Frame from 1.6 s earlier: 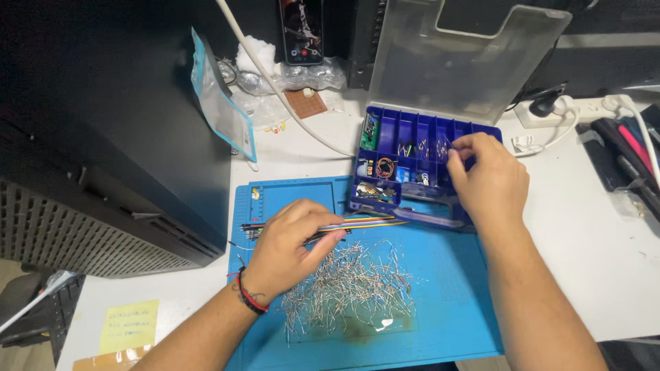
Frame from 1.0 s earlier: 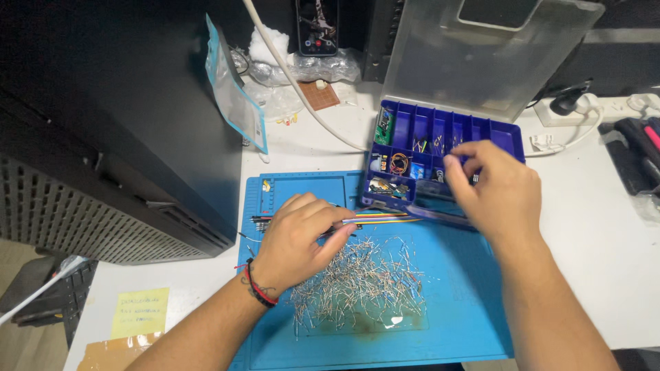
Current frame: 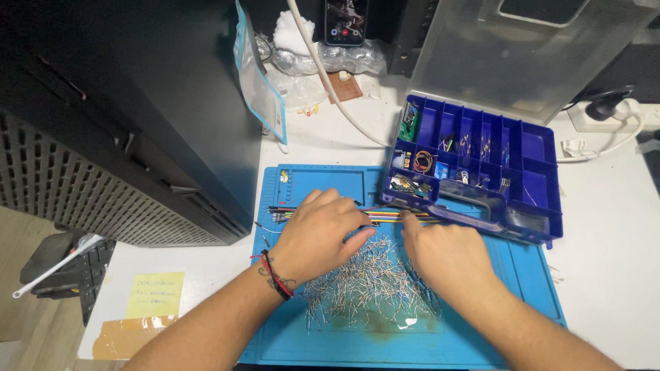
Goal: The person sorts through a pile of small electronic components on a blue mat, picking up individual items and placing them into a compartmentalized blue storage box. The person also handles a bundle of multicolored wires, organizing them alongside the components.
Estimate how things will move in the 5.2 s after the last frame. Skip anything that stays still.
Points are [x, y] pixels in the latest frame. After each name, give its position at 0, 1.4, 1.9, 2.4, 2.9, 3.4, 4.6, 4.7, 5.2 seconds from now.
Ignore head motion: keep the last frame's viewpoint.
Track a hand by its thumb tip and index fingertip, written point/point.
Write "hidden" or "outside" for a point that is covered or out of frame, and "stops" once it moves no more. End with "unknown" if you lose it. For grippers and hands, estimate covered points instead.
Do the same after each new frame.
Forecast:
left hand: [371, 233]/[367, 225] [357, 227]/[359, 228] [377, 238]/[378, 229] [375, 229]/[381, 225] [379, 229]/[384, 226] [370, 229]/[379, 229] [381, 241]/[388, 235] [380, 243]/[387, 236] [384, 240]/[392, 232]
right hand: [411, 238]/[409, 220] [391, 233]/[396, 233] [389, 232]/[391, 234] [384, 241]/[386, 233] [388, 231]/[391, 229] [387, 231]/[391, 235] stops

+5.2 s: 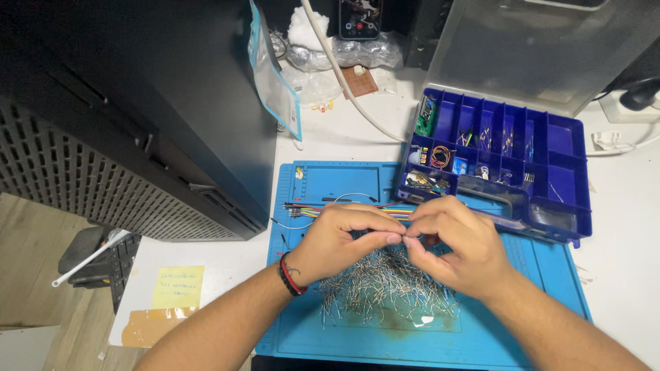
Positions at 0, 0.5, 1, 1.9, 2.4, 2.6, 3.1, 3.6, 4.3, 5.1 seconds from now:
small blue resistor: [402, 237] [403, 237] [403, 239] [402, 235] [402, 231] [401, 227] [397, 220] [399, 228] [402, 220] [401, 234]
left hand: [399, 238]/[407, 230] [399, 239]/[407, 231] [398, 238]/[406, 232] [398, 236]/[404, 231] [396, 234]/[403, 228] [392, 228]/[398, 223] [391, 227]/[394, 220] [392, 231]/[396, 224] [387, 223]/[390, 220] [396, 234]/[399, 230]
right hand: [406, 232]/[408, 235] [407, 232]/[409, 236] [403, 236]/[408, 239] [406, 232]/[407, 235] [407, 229]/[407, 230] [408, 226]/[407, 227] [405, 229]/[404, 220] [404, 229]/[403, 223] [422, 221]/[425, 214] [406, 231]/[406, 232]

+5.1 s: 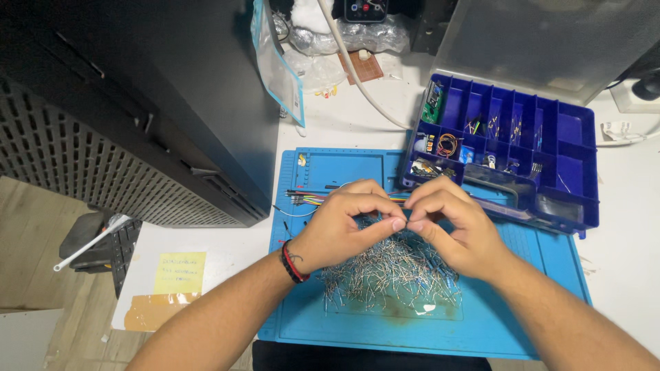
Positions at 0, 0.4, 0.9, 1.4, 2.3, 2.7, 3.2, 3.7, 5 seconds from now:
left hand: [401, 223]/[405, 219] [402, 227]/[406, 222] [403, 224]/[406, 220] [400, 222]/[402, 221] [402, 226]/[408, 228] [402, 228]/[403, 231] [400, 227]/[404, 222] [398, 214]/[408, 212] [356, 173]/[366, 177]
right hand: [411, 220]/[412, 221] [413, 219]/[414, 225] [407, 224]/[408, 219] [413, 220]/[413, 217] [414, 217]/[413, 223] [412, 221]/[410, 220] [410, 233]/[416, 189] [400, 236]/[403, 189] [549, 153]/[566, 144]

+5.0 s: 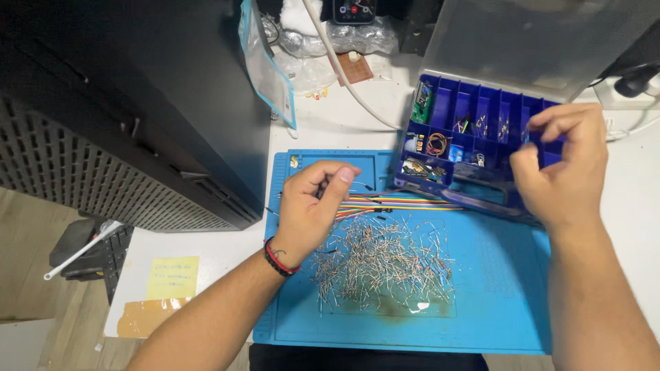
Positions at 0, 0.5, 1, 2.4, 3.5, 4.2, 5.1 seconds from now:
pile of resistors with silver leads: [382, 264] [382, 264] [382, 264] [360, 271] [372, 274] [371, 277] [379, 265]
left hand: [347, 173]/[358, 176] [359, 218]/[355, 211] [346, 215]/[347, 207] [348, 208]/[348, 206] [303, 236]/[301, 241] [305, 239]/[302, 243] [303, 228]/[307, 230]
right hand: [535, 150]/[551, 140] [465, 221]/[449, 232] [370, 258]/[368, 225] [346, 310]/[333, 243] [360, 259]/[361, 234] [355, 275]/[360, 264] [332, 341]/[320, 272]

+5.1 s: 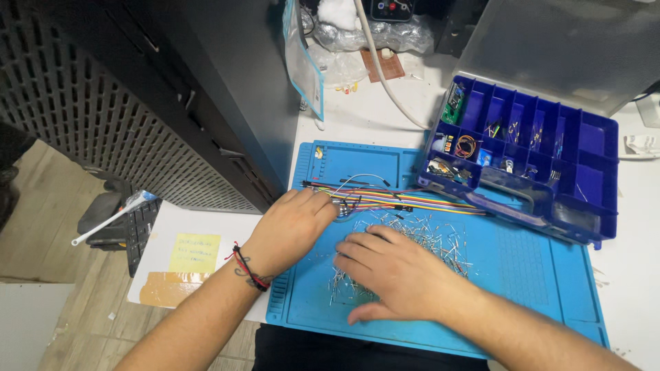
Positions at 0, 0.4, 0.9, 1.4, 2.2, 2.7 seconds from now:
pile of resistors with silver leads: [398, 258] [386, 264] [394, 264] stops
left hand: [323, 217]/[327, 218] [321, 212]/[330, 215] [362, 211]/[372, 203] [367, 229]/[377, 222] [377, 220]/[372, 218] [391, 218]/[392, 219]
right hand: [345, 327]/[337, 260] [364, 265]/[365, 233] [388, 235]/[384, 221] [413, 214]/[404, 212] [397, 232]/[398, 214] [402, 227]/[404, 217]

